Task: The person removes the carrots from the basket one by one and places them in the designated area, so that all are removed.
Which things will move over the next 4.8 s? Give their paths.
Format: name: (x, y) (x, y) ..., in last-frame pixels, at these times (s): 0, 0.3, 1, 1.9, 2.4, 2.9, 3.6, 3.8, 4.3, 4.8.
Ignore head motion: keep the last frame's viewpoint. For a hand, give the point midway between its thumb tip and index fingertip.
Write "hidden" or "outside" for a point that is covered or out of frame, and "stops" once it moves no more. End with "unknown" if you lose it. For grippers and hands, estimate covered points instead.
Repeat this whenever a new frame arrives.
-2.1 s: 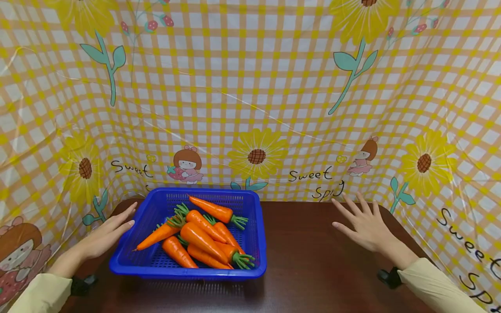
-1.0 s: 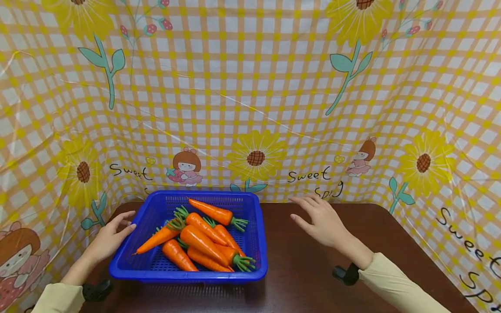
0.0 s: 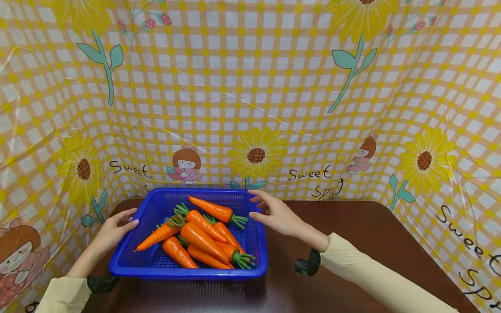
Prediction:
right hand: (261, 201) (252, 203) (239, 209) (226, 224) (220, 227) (216, 228) (213, 233) stops

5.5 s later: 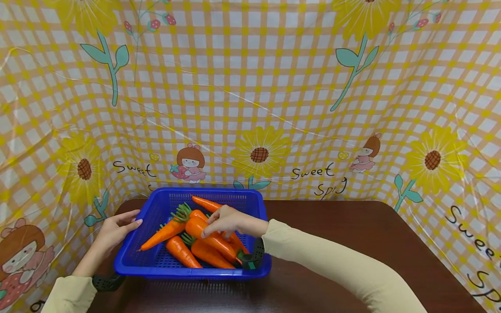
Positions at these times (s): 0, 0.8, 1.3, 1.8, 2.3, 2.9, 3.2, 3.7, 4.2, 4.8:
long orange carrot with thin root tail: (209, 237) (217, 232) (228, 228) (236, 228) (244, 228) (255, 229) (261, 228) (277, 228) (288, 233) (296, 239)
right hand: (218, 231) (226, 221) (234, 219) (243, 219) (250, 219) (260, 220) (267, 219) (283, 217) (295, 221) (304, 226)

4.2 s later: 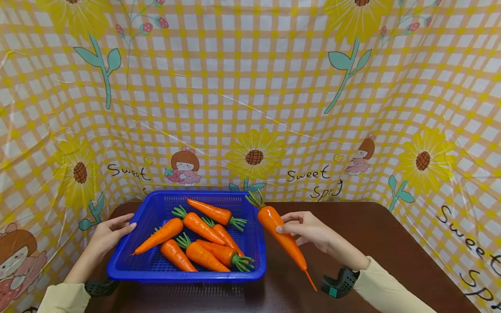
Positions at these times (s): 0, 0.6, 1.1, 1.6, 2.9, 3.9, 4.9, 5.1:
long orange carrot with thin root tail: (283, 236) (290, 241) (292, 244) (289, 244) (281, 242) (280, 247) stops
right hand: (290, 224) (298, 228) (302, 231) (300, 231) (293, 233) (291, 239) stops

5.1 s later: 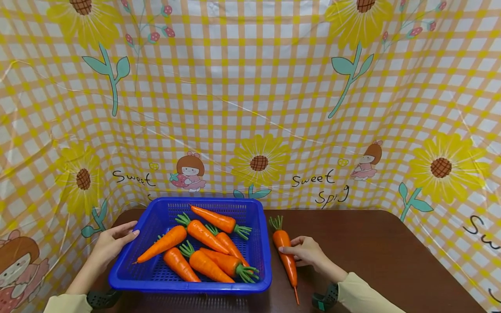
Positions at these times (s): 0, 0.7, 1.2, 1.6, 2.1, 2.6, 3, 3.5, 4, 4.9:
long orange carrot with thin root tail: (287, 256) (284, 256) (286, 257) (277, 251) stops
right hand: (298, 246) (298, 243) (302, 237) (302, 231) (294, 220) (279, 212) (267, 209) (255, 210) (239, 213) (224, 219)

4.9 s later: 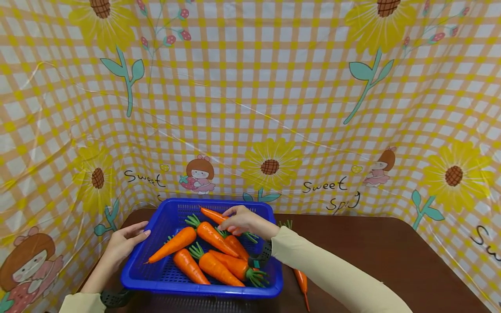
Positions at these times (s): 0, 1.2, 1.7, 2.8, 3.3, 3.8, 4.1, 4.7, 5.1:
right hand: (234, 221) (225, 229) (225, 228) (224, 232) (225, 233) (225, 233) (225, 233) (225, 234) (225, 237)

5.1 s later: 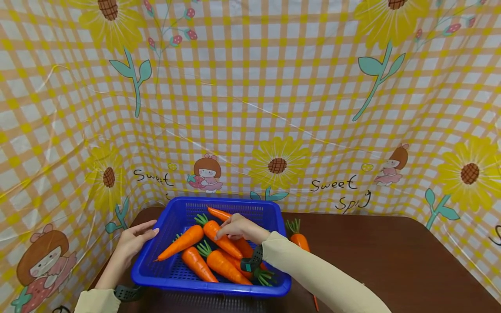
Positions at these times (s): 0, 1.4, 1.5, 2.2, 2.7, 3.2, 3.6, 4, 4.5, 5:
orange carrot with green top: (222, 239) (228, 240) (229, 240) (235, 239) (241, 237) (247, 234) (252, 234) (256, 233) (264, 231) (273, 229)
right hand: (233, 236) (238, 231) (238, 230) (244, 230) (250, 227) (255, 225) (261, 224) (266, 222) (274, 218) (283, 217)

